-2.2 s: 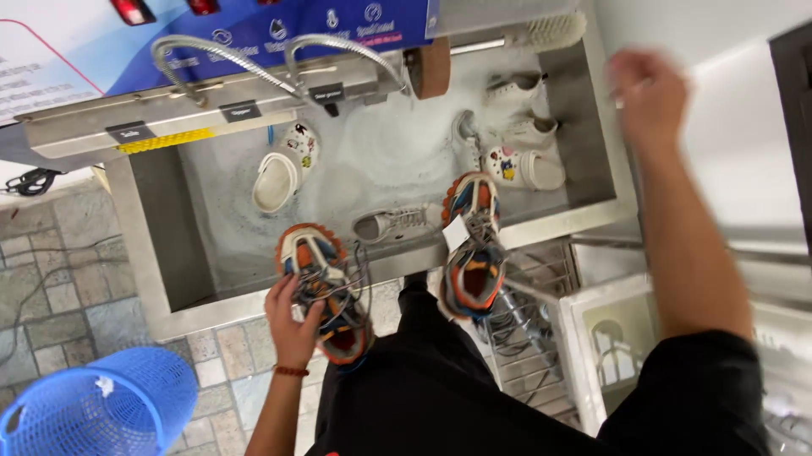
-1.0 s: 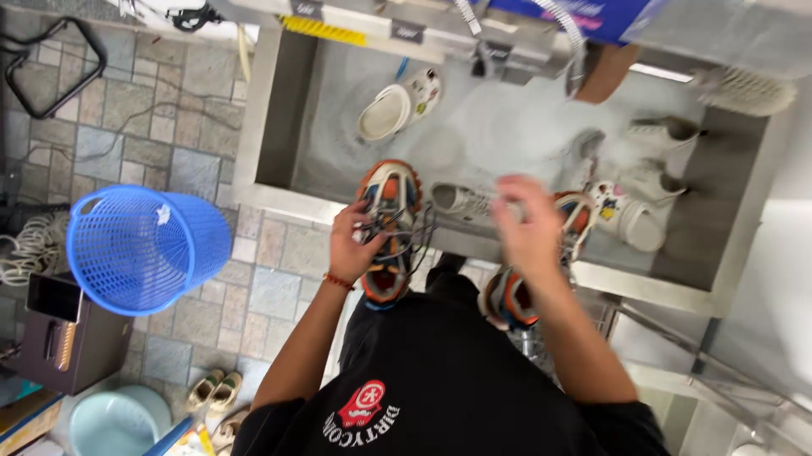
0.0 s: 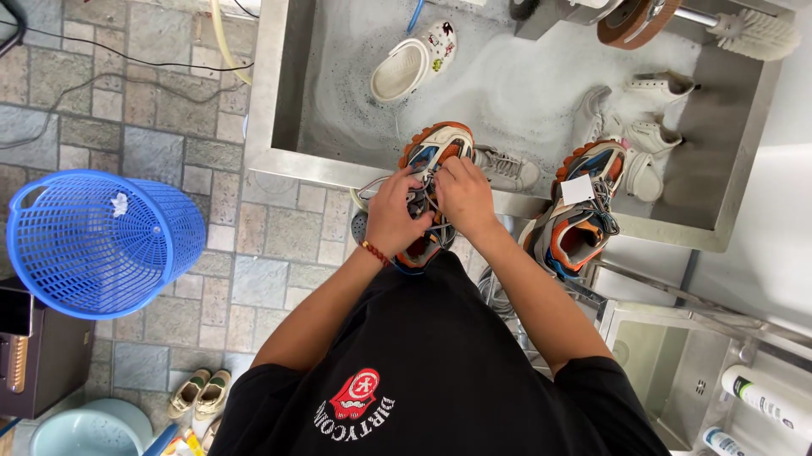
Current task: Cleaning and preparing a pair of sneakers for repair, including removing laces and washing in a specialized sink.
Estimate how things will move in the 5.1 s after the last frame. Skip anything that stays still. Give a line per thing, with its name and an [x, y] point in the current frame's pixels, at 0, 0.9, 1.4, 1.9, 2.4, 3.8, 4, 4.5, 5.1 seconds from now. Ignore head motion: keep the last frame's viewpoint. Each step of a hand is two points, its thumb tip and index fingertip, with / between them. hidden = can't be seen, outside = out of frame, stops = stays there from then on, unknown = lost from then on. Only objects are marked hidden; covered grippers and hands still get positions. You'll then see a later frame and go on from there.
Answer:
orange, white and blue sneaker: [428, 196] [424, 199] [440, 207] [469, 235] [465, 238] [427, 184] [439, 203] [433, 199] [401, 186]
grey-purple shoelace: [426, 194] [433, 197] [453, 218] [478, 232] [467, 203] [451, 179] [428, 183] [438, 172] [487, 149]
left hand: [429, 213]/[419, 190] [400, 214]/[391, 200] [390, 213]/[385, 204] [427, 249]/[438, 237] [430, 256]/[446, 243] [377, 215]/[380, 200] [395, 232]/[400, 219] [403, 220]/[412, 205] [369, 199]/[374, 187]
right hand: [437, 183]/[438, 178] [464, 195]/[460, 199] [510, 268]/[494, 267] [533, 305]/[528, 296] [504, 244]/[505, 241] [488, 233]/[497, 226] [453, 216]/[456, 209] [457, 209]/[466, 201] [614, 165]/[596, 157]

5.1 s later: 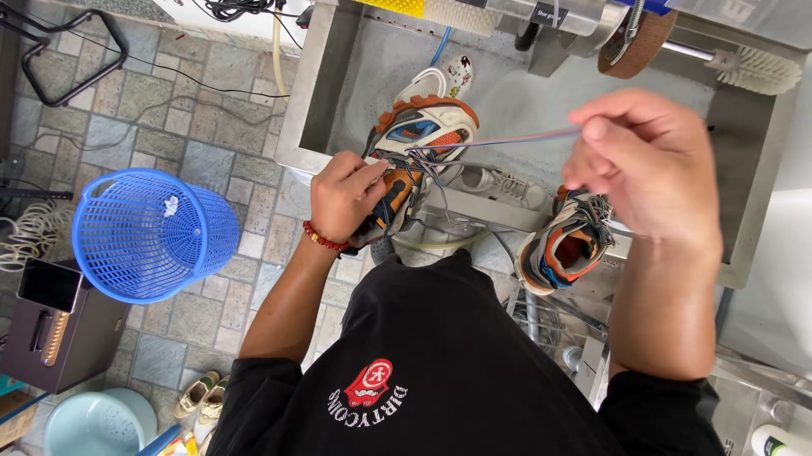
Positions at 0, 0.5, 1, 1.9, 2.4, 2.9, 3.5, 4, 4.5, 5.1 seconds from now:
orange, white and blue sneaker: [409, 167] [430, 189] [391, 171] [424, 182] [447, 216] [440, 219] [441, 217] [446, 211] [442, 222] [444, 203]
grey-purple shoelace: [488, 142] [442, 176] [452, 213] [455, 210] [462, 242] [458, 235] [456, 230] [459, 220] [464, 230] [457, 207]
left hand: [380, 177]/[385, 164] [402, 203]/[407, 188] [352, 179]/[351, 163] [379, 197]/[381, 185] [424, 240]/[429, 225] [424, 241]/[429, 222] [426, 233]/[430, 219] [427, 227]/[432, 216] [430, 239]/[436, 227] [430, 226]/[435, 213]
right hand: [585, 129]/[571, 125] [451, 191]/[455, 182] [524, 283]/[524, 273] [490, 257]/[485, 235] [470, 230]/[465, 213] [460, 228]/[464, 220] [460, 223]/[463, 214] [471, 213]/[465, 199] [474, 231]/[456, 218] [462, 189]/[467, 173]

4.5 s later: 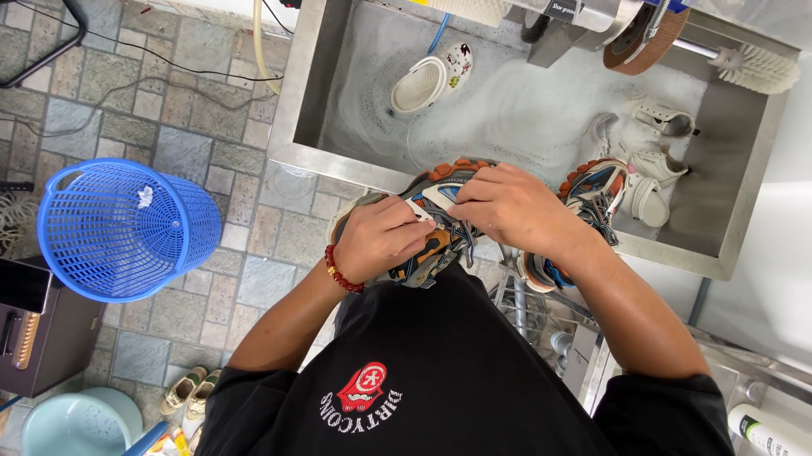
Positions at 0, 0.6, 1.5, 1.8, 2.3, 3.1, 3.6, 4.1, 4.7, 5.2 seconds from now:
orange, white and blue sneaker: [438, 218] [440, 199] [425, 201] [427, 199] [426, 195] [424, 196] [428, 196] [424, 194] [439, 181] [456, 199]
grey-purple shoelace: [459, 225] [453, 203] [426, 184] [427, 184] [429, 175] [441, 174] [440, 175] [442, 175] [473, 147] [469, 150]
left hand: [426, 236]/[432, 224] [426, 223]/[431, 210] [421, 201]/[424, 183] [420, 204]/[423, 174] [423, 172]/[425, 162] [427, 162]/[429, 159] [427, 166]/[433, 165] [425, 166]/[427, 163] [424, 161]/[425, 158] [455, 144]/[452, 148]
right hand: [470, 226]/[452, 214] [458, 184]/[463, 169] [431, 182]/[435, 180] [434, 182]/[438, 181] [433, 182]/[436, 179] [473, 171]/[474, 171] [449, 180]/[456, 175] [464, 166]/[465, 173] [517, 131]/[507, 140] [466, 177]/[465, 166]

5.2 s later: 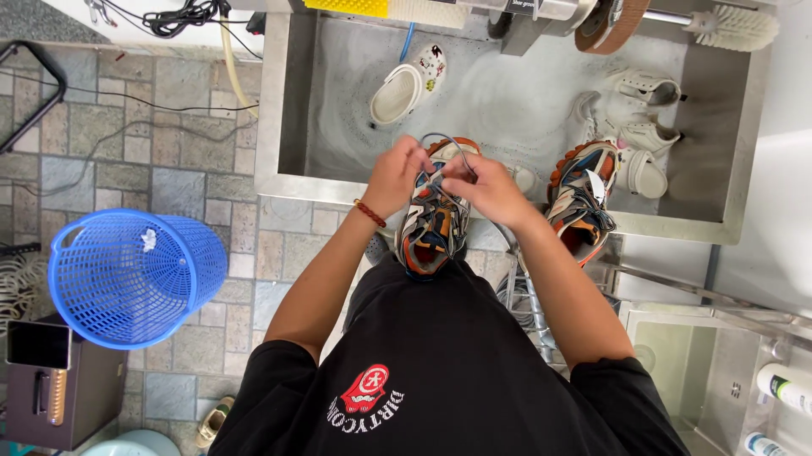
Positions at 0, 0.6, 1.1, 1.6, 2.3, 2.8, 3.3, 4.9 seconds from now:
grey-purple shoelace: [441, 158] [453, 123] [463, 90] [435, 155] [424, 175] [415, 178] [418, 136] [304, 214]
left hand: [427, 155]/[425, 158] [443, 160]/[440, 133] [438, 195]/[434, 187] [438, 191]/[434, 186] [441, 199]/[435, 191] [436, 193]/[433, 190] [440, 200]/[437, 187] [51, 194]/[83, 185]
right hand: [443, 187]/[441, 175] [438, 163]/[437, 162] [442, 107]/[437, 117] [436, 171]/[433, 156] [438, 181]/[433, 178] [434, 187]/[432, 180] [445, 148]/[435, 138] [455, 221]/[472, 192]

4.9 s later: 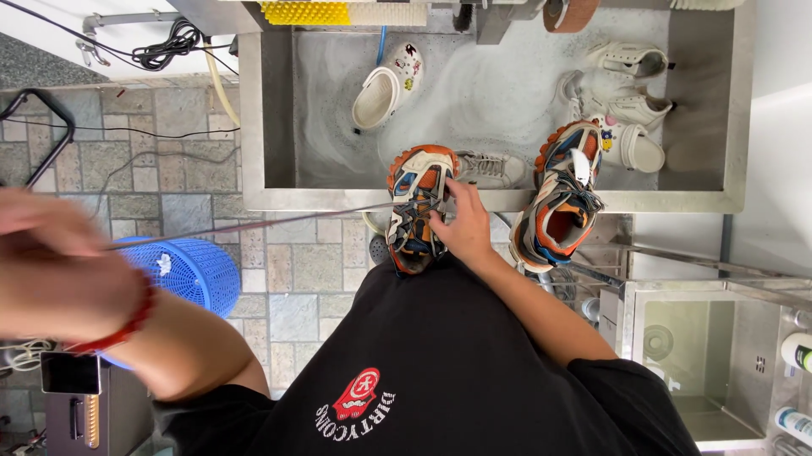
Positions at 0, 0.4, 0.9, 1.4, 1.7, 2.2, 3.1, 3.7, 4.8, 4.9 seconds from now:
grey-purple shoelace: [266, 223] [397, 212] [403, 208] [409, 216] [410, 210] [406, 201] [326, 128] [314, 131] stops
left hand: [15, 230]/[48, 219] [421, 205]/[422, 182] [424, 195]/[423, 187] [430, 201]/[426, 202] [423, 200]/[419, 196] [420, 203]/[422, 184] [326, 171]/[328, 167] [425, 227]/[410, 187] [406, 214]/[395, 190] [396, 215]/[394, 192]
right hand: [431, 215]/[442, 184] [434, 207]/[444, 190] [436, 205]/[445, 191] [445, 202]/[447, 189] [445, 202]/[444, 191] [446, 201]/[446, 193] [447, 196]/[452, 188] [439, 208]/[444, 185] [432, 194]/[434, 196] [432, 193]/[433, 199]

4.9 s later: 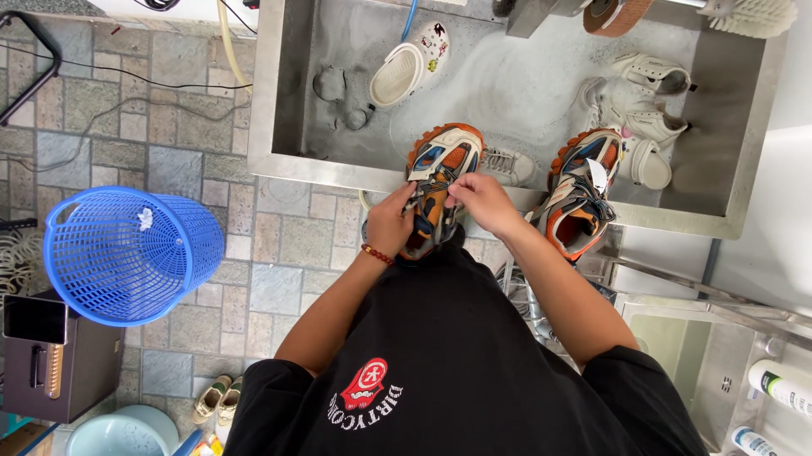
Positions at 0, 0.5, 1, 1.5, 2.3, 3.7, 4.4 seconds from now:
orange, white and blue sneaker: [438, 190] [437, 190] [439, 202] [433, 202] [427, 202] [444, 221] [437, 198]
black shoelace: [435, 187] [454, 196] [448, 210] [447, 199] [435, 206] [423, 223] [414, 222]
left hand: [411, 205]/[415, 182] [392, 191]/[412, 175] [392, 202]/[413, 181] [388, 199]/[404, 183] [379, 200]/[392, 182] [400, 221]/[408, 201] [383, 220]/[384, 207]
right hand: [452, 188]/[452, 194] [481, 195]/[493, 185] [474, 246]/[478, 223] [500, 202]/[502, 201] [469, 228]/[468, 222] [448, 226]/[452, 236] [431, 244]/[441, 220]

